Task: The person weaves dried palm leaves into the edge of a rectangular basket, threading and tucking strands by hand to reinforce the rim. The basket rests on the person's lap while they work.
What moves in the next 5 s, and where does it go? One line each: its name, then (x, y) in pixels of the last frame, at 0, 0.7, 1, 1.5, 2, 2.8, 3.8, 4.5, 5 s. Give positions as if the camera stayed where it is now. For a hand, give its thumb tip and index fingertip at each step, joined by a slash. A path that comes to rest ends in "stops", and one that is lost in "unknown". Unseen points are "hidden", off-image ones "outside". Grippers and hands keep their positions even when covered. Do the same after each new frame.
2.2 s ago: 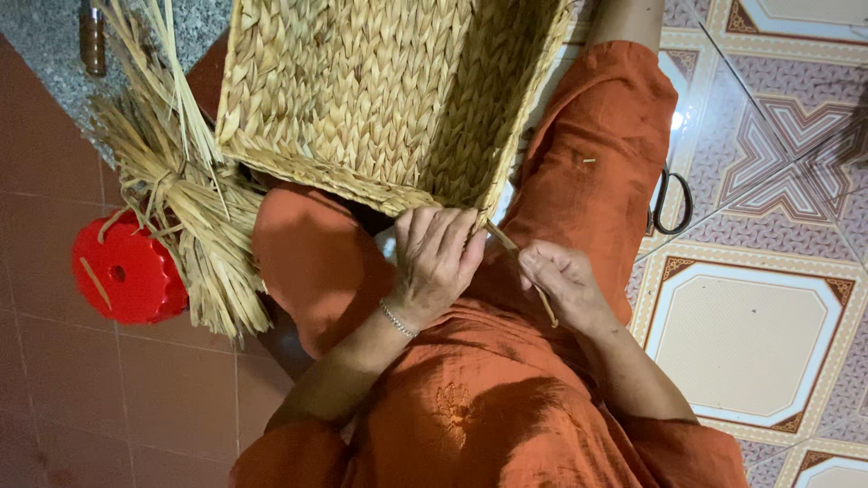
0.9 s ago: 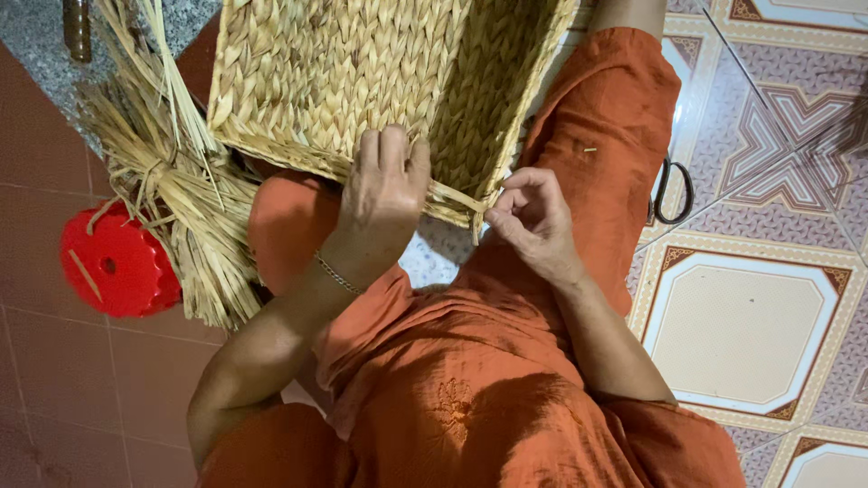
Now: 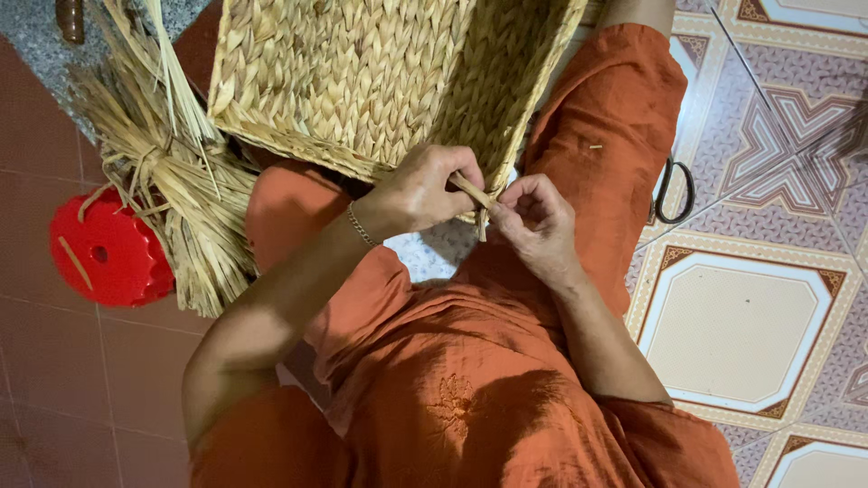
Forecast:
rectangular woven basket: (387, 81) (390, 79) (388, 79) (388, 74) (391, 72) (392, 64) (391, 72) stops
dried palm leaf strand: (472, 191) (472, 192) (475, 194) (519, 229) (496, 220) (501, 226) (478, 201) (471, 205) (471, 198)
left hand: (471, 199)/(473, 191) (474, 206)/(473, 195) (472, 202)/(474, 199) (467, 205)/(474, 204) (488, 202)/(479, 182) (488, 211)/(478, 199) (445, 197)/(448, 156) (440, 204)/(436, 198) (464, 196)/(475, 189)
right hand: (495, 209)/(508, 201) (495, 222)/(501, 212) (497, 220)/(500, 217) (548, 251)/(552, 249) (500, 227)/(503, 227) (511, 246)/(521, 258) (474, 209)/(471, 193) (495, 208)/(506, 201) (494, 208)/(506, 203)

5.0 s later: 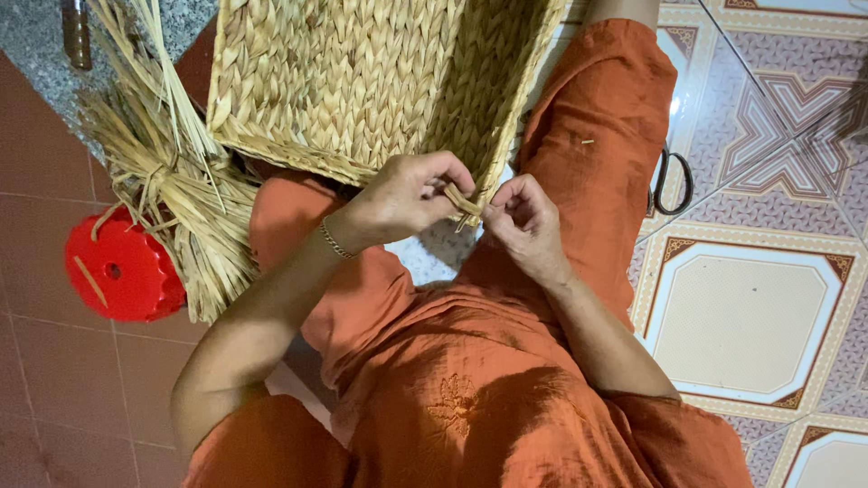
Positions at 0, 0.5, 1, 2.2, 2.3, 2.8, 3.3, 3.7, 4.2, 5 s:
dried palm leaf strand: (461, 201) (465, 202) (474, 205) (504, 235) (500, 236) (490, 232) (494, 247) (482, 235) (454, 195) (462, 195)
left hand: (454, 199)/(465, 192) (464, 206)/(468, 198) (460, 207)/(476, 185) (471, 217)/(460, 219) (475, 219)/(462, 222) (479, 231)/(469, 210) (481, 238)/(472, 216) (480, 232)/(478, 218) (460, 204)/(466, 190) (459, 194)/(463, 192)
right hand: (487, 210)/(498, 204) (488, 213)/(501, 206) (486, 214)/(498, 208) (534, 252)/(534, 251) (532, 252)/(528, 246) (494, 242)/(513, 253) (496, 258)/(511, 271) (469, 269)/(486, 275) (495, 218)/(498, 206) (485, 208)/(499, 202)

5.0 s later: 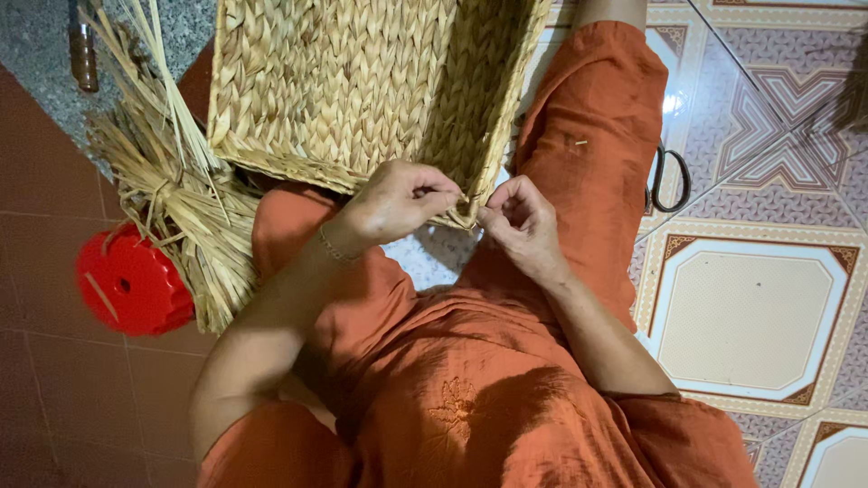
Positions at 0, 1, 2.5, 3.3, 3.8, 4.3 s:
rectangular woven basket: (373, 87) (375, 89) (388, 75) (410, 41) (420, 24) (467, 9)
dried palm leaf strand: (458, 199) (479, 217) (502, 226) (636, 124) (702, 37) (739, 68)
left hand: (455, 199)/(459, 197) (466, 206)/(473, 175) (435, 218)/(420, 170) (273, 145)/(228, 109) (342, 202)/(305, 194) (353, 213)/(324, 193)
right hand: (482, 211)/(496, 206) (488, 226)/(494, 219) (498, 242)/(504, 227) (565, 161)/(571, 132) (622, 117)/(655, 66) (720, 88)/(727, 60)

